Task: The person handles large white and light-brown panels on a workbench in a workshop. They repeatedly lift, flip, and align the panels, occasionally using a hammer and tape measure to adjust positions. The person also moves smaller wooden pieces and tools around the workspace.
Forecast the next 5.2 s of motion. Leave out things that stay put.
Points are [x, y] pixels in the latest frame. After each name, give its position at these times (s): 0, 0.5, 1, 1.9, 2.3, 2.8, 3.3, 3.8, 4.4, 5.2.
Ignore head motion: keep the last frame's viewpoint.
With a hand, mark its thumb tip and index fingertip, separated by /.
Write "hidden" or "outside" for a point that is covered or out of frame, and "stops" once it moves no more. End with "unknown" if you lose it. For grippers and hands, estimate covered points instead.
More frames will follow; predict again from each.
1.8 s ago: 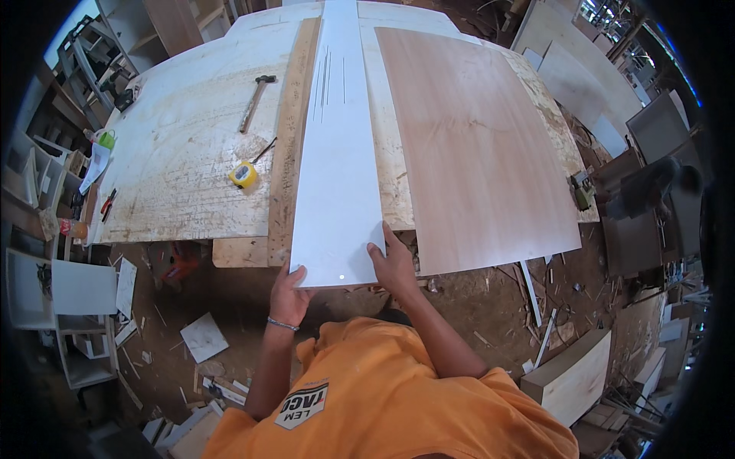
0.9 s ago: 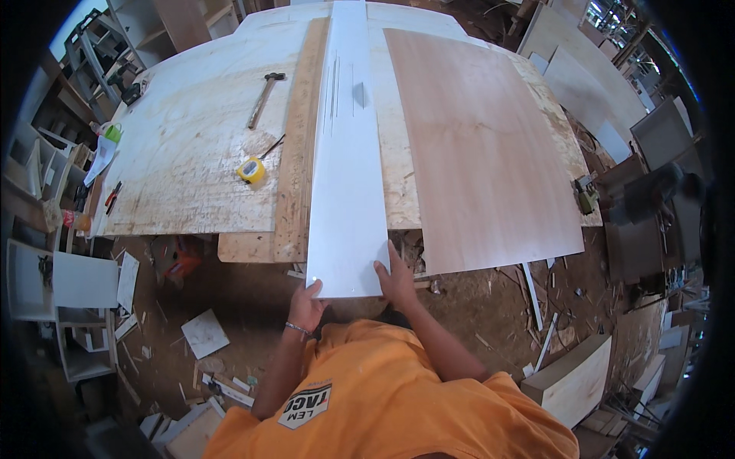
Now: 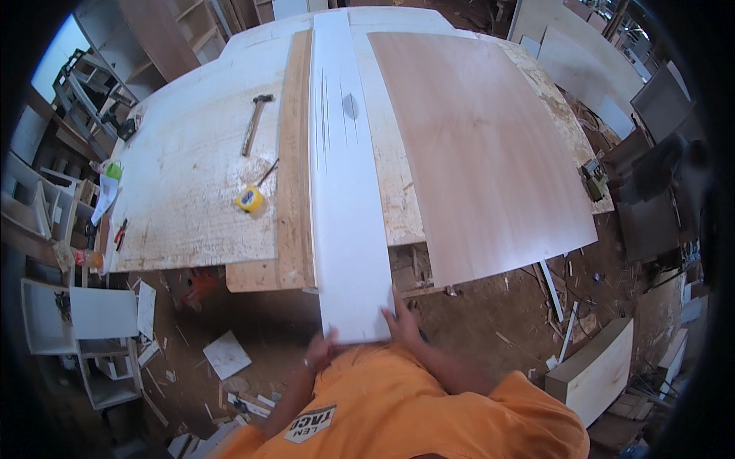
long white slotted board: [347, 169] [346, 162] [348, 151] [370, 169] [433, 171] stops
large light-brown plywood sheet: [479, 149] [479, 149] [479, 149] [479, 149] [479, 149] [528, 179] [554, 271] [563, 309] [558, 364] [504, 376]
left hand: [335, 329]/[341, 325] [335, 336]/[337, 334] [334, 317]/[336, 317] [323, 291]/[322, 290] [366, 300]/[373, 298] [496, 288]/[492, 283] [499, 386]/[503, 375] [535, 428]/[529, 424] outside outside
right hand: [385, 310]/[396, 286] [385, 317]/[398, 291] [383, 292]/[396, 267] [384, 284]/[394, 260] [510, 285]/[506, 285] [553, 281]/[547, 277] [601, 292]/[596, 294] [588, 303]/[586, 301] [578, 337]/[574, 342] [562, 365]/[557, 359]

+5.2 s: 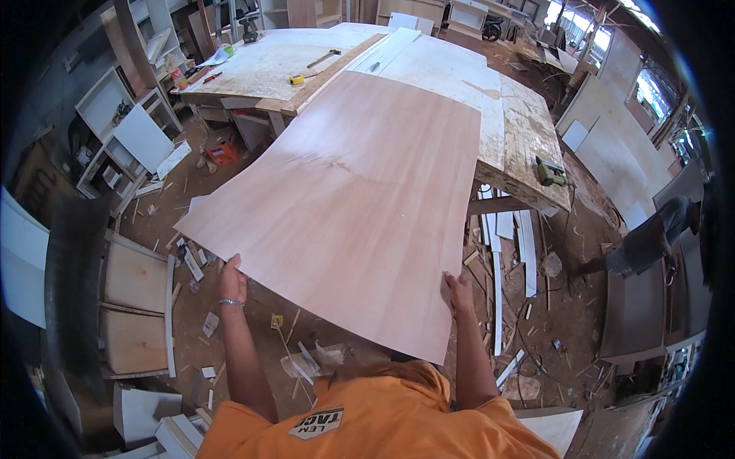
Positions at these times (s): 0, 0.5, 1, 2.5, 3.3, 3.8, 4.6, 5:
large light-brown plywood sheet: [365, 195] [367, 186] [381, 167] [409, 103] [420, 83] [429, 79] [458, 105] [461, 94]
left hand: [237, 256]/[233, 245] [242, 238]/[237, 229] [272, 215]/[271, 210] [390, 134]/[394, 139] [407, 104]/[408, 108] [410, 97]/[412, 101] [351, 72]/[352, 76] [355, 78]/[357, 80]
right hand: [447, 275]/[445, 274] [453, 259]/[453, 258] [458, 222]/[458, 223] [473, 155]/[474, 161] [474, 115]/[476, 121] [476, 107]/[477, 112] [505, 149]/[514, 146] [457, 141]/[471, 138]

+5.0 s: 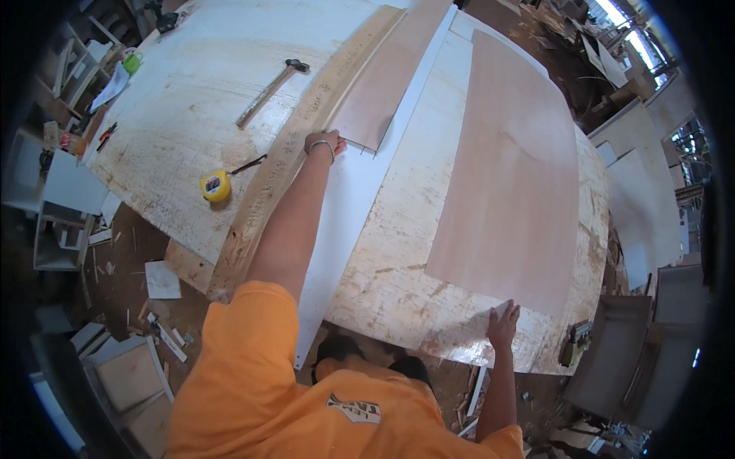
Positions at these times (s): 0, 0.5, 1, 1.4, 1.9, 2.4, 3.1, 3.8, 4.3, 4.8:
large light-brown plywood sheet: [513, 166] [513, 166] [513, 166] [513, 166] [513, 166] [510, 165] [504, 178] [463, 330] [332, 409] [299, 424]
narrow light-brown plywood strip: [390, 71] [397, 60] [411, 28] outside [215, 99] [197, 114] stops
left hand: [337, 130]/[340, 137] [340, 123]/[335, 128] [367, 51]/[355, 58] outside [115, 216]/[119, 215] [228, 330]/[228, 328] [416, 243]/[401, 241] [396, 454]/[385, 445] outside outside
right hand: [494, 311]/[513, 301] [492, 310]/[513, 299] [494, 314]/[516, 302] [493, 312]/[516, 301] [494, 308]/[515, 297] [519, 300]/[531, 292] [560, 292]/[556, 299] [453, 450]/[447, 449] [446, 418]/[439, 409] [409, 422]/[406, 415]

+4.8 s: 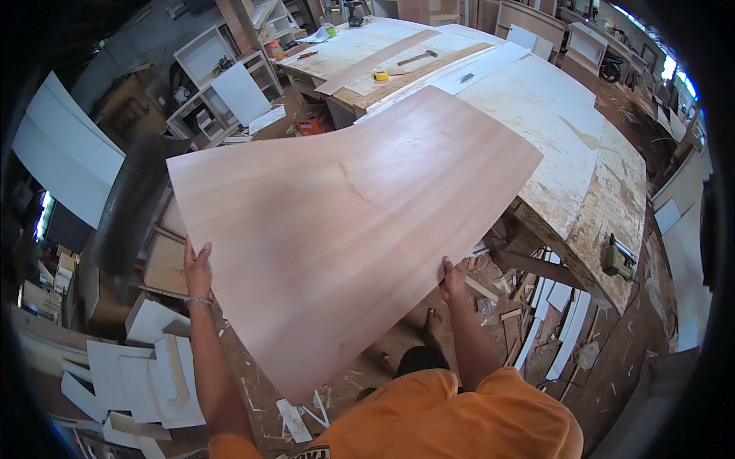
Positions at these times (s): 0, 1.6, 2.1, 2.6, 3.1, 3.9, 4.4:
large light-brown plywood sheet: [350, 218] [398, 184] [434, 172] [462, 159] [459, 138] [498, 111] [518, 105]
left hand: [208, 246]/[199, 231] [227, 191]/[220, 186] [297, 186]/[288, 185] [364, 181]/[350, 186] [384, 193]/[387, 199] [449, 141]/[451, 147] [475, 119]/[477, 124]
right hand: [445, 259]/[445, 256] [476, 216]/[474, 223] [511, 187]/[508, 195] [541, 159]/[541, 169] [490, 224]/[492, 235] [530, 167]/[531, 172] [546, 144]/[546, 150]

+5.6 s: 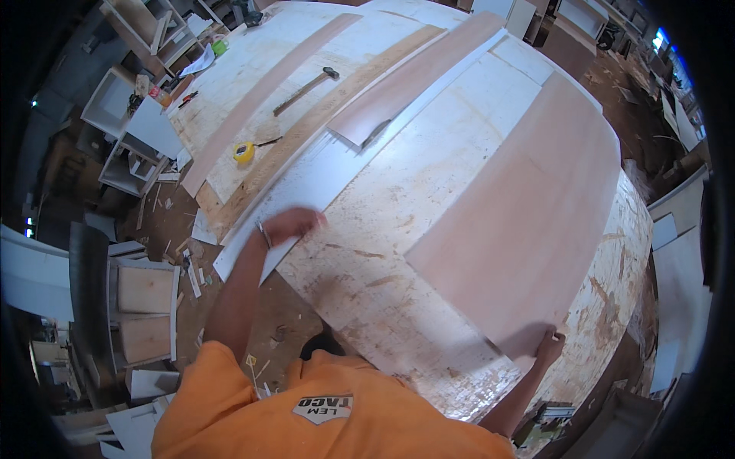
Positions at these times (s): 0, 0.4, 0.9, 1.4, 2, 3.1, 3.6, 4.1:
narrow light-brown plywood strip: [413, 76] [398, 73] [399, 53] [289, 61] [233, 115] [198, 143] [190, 149] [194, 128]
left hand: [323, 219]/[327, 226] [336, 131]/[333, 135] [353, 82]/[348, 89] [208, 83]/[211, 86] [182, 187]/[184, 192] [201, 207]/[206, 210] [196, 210]/[200, 208] [198, 204]/[202, 205]
right hand: [551, 331]/[560, 336] [451, 347]/[474, 342] [437, 348]/[464, 342] [441, 343]/[469, 337] [437, 379]/[438, 372] [224, 265]/[228, 266] [201, 216]/[201, 218] [204, 218]/[207, 223]

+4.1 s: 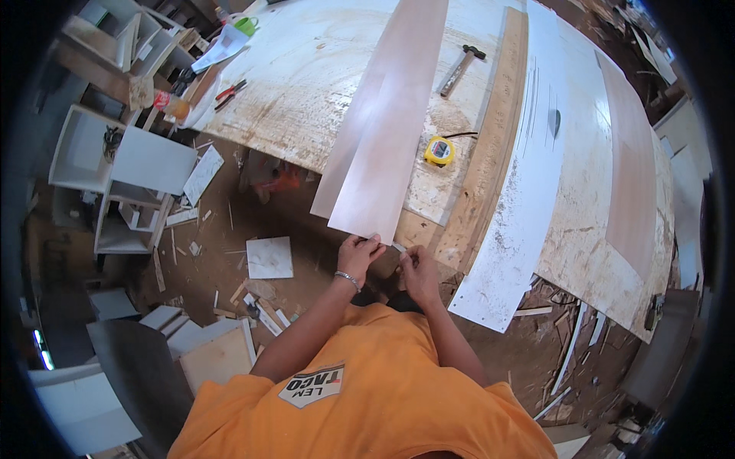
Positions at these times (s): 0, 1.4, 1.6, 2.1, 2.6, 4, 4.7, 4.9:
long white slotted board: [534, 172] [534, 172] [534, 172] [534, 172] [538, 163] [538, 175] [530, 141] [446, 86]
narrow light-brown plywood strip: [354, 120] hidden [316, 61] hidden hidden hidden hidden hidden
narrow light-brown plywood strip: [396, 115] [330, 53] [327, 60] [326, 49] stops
left hand: [378, 236]/[378, 237] [289, 142]/[295, 143] [286, 152]/[288, 154] [273, 126]/[268, 123] [348, 145]/[345, 127] [429, 211]/[433, 200] [488, 180]/[495, 155] [406, 121]/[410, 121]
right hand: [405, 254]/[406, 258] [318, 129]/[328, 132] [316, 151]/[327, 151] [355, 212]/[358, 218] [479, 316]/[477, 313] [489, 323]/[494, 316] [443, 313]/[460, 284] [390, 244]/[396, 237]

